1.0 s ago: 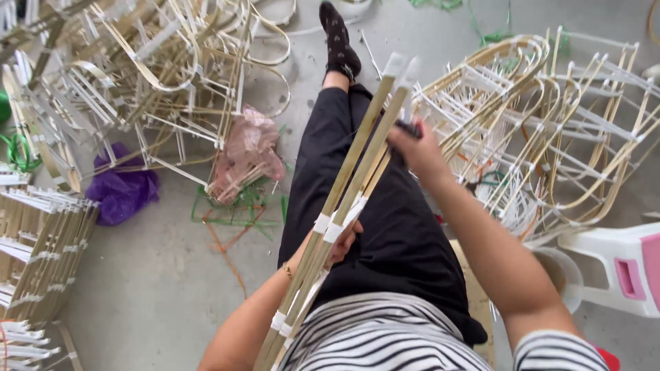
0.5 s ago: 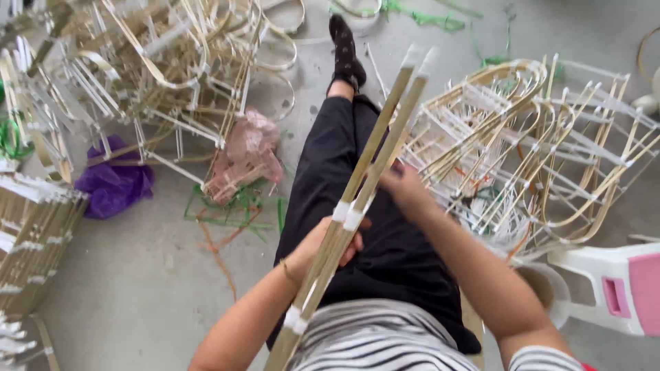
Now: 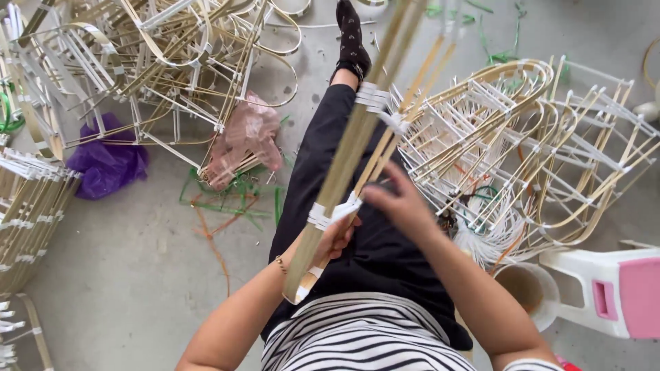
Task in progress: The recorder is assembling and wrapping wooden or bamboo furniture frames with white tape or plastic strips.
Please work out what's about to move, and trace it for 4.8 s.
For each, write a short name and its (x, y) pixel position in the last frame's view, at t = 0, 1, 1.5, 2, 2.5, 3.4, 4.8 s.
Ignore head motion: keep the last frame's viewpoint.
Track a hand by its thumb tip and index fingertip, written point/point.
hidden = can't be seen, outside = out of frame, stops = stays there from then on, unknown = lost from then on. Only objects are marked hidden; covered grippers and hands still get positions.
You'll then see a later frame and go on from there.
U-shaped bamboo frame with white crossbars: (369, 129) (396, 143) (388, 99) (382, 91) (412, 102) (404, 101) (358, 109)
small black cloth: (390, 187) (413, 175) (424, 170) (379, 180) hidden hidden (388, 172)
left hand: (346, 215)/(357, 225) (355, 231)/(361, 227) (341, 222)/(344, 212) (348, 226)/(352, 211) (351, 225)/(359, 208) (351, 219)/(358, 211) (339, 201)/(353, 214)
right hand: (366, 192)/(371, 163) (364, 188)/(360, 179) (398, 171)/(405, 144) (355, 189)/(358, 158) (370, 172)/(373, 152) (369, 177)/(373, 159) (374, 171)/(375, 165)

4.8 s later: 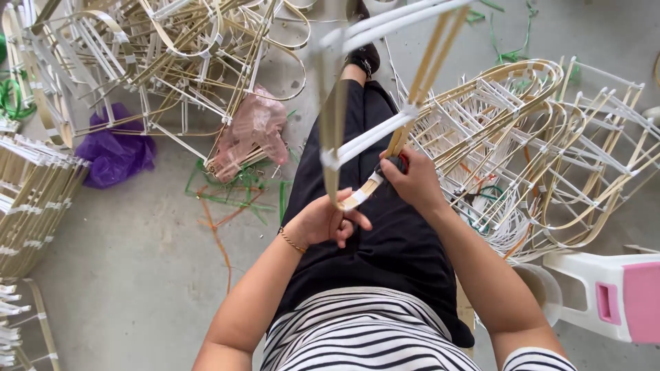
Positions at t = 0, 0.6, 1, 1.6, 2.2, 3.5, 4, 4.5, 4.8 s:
U-shaped bamboo frame with white crossbars: (369, 98) (323, 132) (317, 104) (316, 107) (231, 206) (282, 238) (282, 244) (219, 205) (213, 141)
small black cloth: (397, 163) (374, 170) (371, 168) (369, 168) (361, 173) (381, 155) (382, 162) (577, 228) outside
left hand: (347, 190)/(360, 204) (330, 192)/(350, 203) (353, 197)/(354, 191) (349, 198)/(350, 199) (341, 197)/(352, 177) (354, 194)/(364, 187) (349, 195)/(353, 181) (326, 193)/(340, 179) (243, 165)/(255, 162)
right hand: (384, 161)/(384, 156) (359, 173)/(368, 141) (364, 174)/(384, 137) (359, 174)/(377, 138) (352, 177)/(351, 166) (370, 158)/(395, 122) (363, 161)/(391, 134) (582, 218)/(597, 208) outside

